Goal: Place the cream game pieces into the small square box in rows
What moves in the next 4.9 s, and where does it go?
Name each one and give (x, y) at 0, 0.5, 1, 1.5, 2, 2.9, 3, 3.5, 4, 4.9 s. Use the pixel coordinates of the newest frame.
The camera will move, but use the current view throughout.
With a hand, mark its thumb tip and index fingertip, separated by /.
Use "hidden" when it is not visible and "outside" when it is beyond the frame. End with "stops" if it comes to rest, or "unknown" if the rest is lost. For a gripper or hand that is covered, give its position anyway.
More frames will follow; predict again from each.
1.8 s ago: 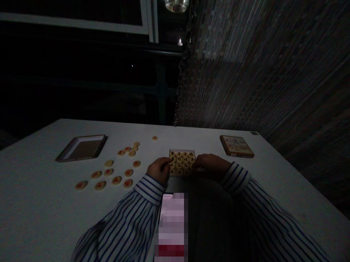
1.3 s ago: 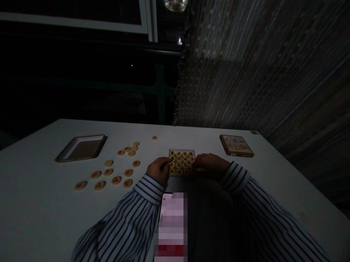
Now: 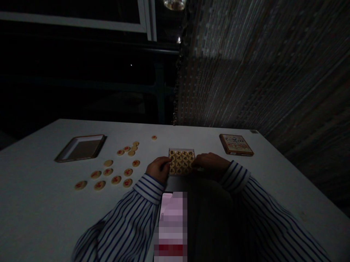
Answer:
cream round game piece with red character: (128, 172) (128, 172) (128, 172) (128, 172) (128, 172) (128, 172) (127, 172) (126, 168) (134, 164) (165, 161)
left hand: (168, 164)/(171, 160) (168, 164)/(171, 160) (168, 163)/(170, 159) (158, 161)/(157, 157) (126, 171)/(125, 166) (126, 174)/(130, 167) (127, 173)/(130, 168) (127, 169)/(129, 164) (132, 168)/(135, 160) (165, 165)/(166, 158)
right hand: (195, 172)/(195, 170) (198, 163)/(197, 161) (198, 164)/(196, 162) (197, 158)/(193, 155) (178, 164)/(175, 161) (138, 169)/(137, 168) (138, 170)/(137, 168) (142, 168)/(139, 164) (153, 164)/(149, 160) (178, 159)/(174, 159)

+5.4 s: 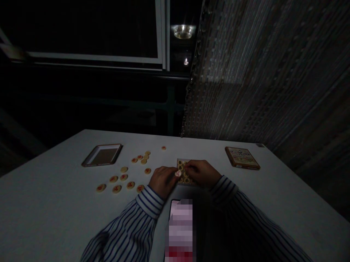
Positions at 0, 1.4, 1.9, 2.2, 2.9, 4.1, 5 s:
right hand: (187, 169)/(184, 170) (183, 175)/(181, 173) stops

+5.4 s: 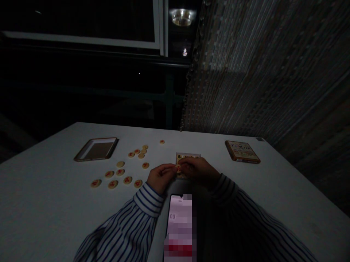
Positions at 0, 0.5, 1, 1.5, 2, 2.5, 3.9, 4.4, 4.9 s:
cream round game piece with red character: (178, 169) (178, 168) (181, 166) (190, 164) (193, 171) (193, 173) stops
right hand: (182, 169)/(178, 164) (180, 171)/(176, 166) (182, 170)/(180, 164) (192, 167)/(189, 163) (195, 173)/(195, 172) (195, 174)/(196, 174) (194, 176)/(193, 175) (194, 175)/(194, 174) (198, 173)/(197, 170)

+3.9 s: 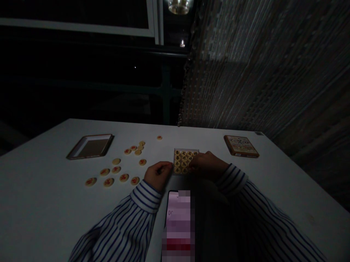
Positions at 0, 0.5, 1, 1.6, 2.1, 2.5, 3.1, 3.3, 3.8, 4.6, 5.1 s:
left hand: (172, 166)/(172, 165) (172, 166)/(172, 166) (172, 166)/(172, 166) (172, 166)/(173, 166) (172, 167)/(172, 165) (163, 166)/(163, 164) (135, 167)/(134, 160) (135, 168)/(136, 160) (141, 165)/(142, 156) (143, 162)/(144, 156) (143, 159)/(145, 153)
right hand: (192, 171)/(192, 170) (192, 171)/(193, 170) (197, 169)/(196, 166) (201, 164)/(198, 163) (198, 160)/(196, 161) (197, 156)/(193, 153) (178, 158)/(175, 157) (169, 158)/(165, 155) (152, 159)/(150, 157) (153, 160)/(150, 156) (157, 159)/(153, 154)

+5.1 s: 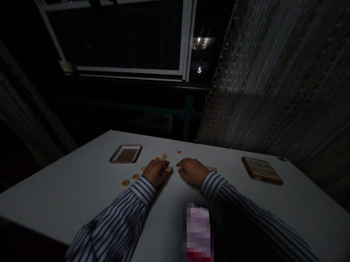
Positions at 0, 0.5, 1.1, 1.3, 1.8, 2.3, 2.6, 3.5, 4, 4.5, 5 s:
cream round game piece with red character: (168, 169) (178, 170) (187, 171) (189, 170) (192, 174) stops
left hand: (169, 170)/(170, 164) (178, 173)/(180, 166) (186, 174)/(188, 166) (189, 173)/(190, 165) (193, 177)/(193, 170) (194, 178)/(195, 170) (194, 179)/(193, 170) (194, 175)/(194, 172) (194, 176)/(196, 173) (196, 177)/(195, 173) (193, 174)/(194, 172)
right hand: (180, 171)/(176, 166) (190, 172)/(185, 166) (200, 171)/(194, 167) (200, 172)/(195, 168) (201, 172)/(195, 170) (197, 175)/(194, 173) (198, 175)/(194, 174) (198, 176)/(195, 174) stops

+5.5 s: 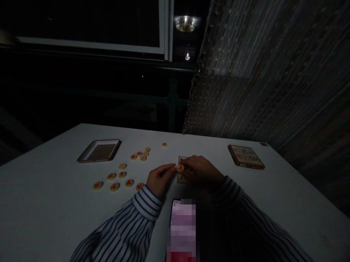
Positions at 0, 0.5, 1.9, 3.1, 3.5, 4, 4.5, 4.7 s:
cream round game piece with red character: (180, 168) (187, 166) (189, 176) stops
left hand: (176, 169)/(177, 166) (176, 172)/(176, 168) (175, 173)/(176, 170) (175, 173)/(176, 171) (176, 173)/(176, 171) (176, 173)/(176, 171) (170, 173)/(169, 169) (156, 175)/(157, 171)
right hand: (181, 170)/(178, 167) (189, 169)/(187, 163) (190, 177)/(191, 177) (190, 179)/(190, 179) (190, 178)/(189, 178) (193, 170)/(193, 169) (194, 163)/(193, 163) (191, 164)/(189, 164)

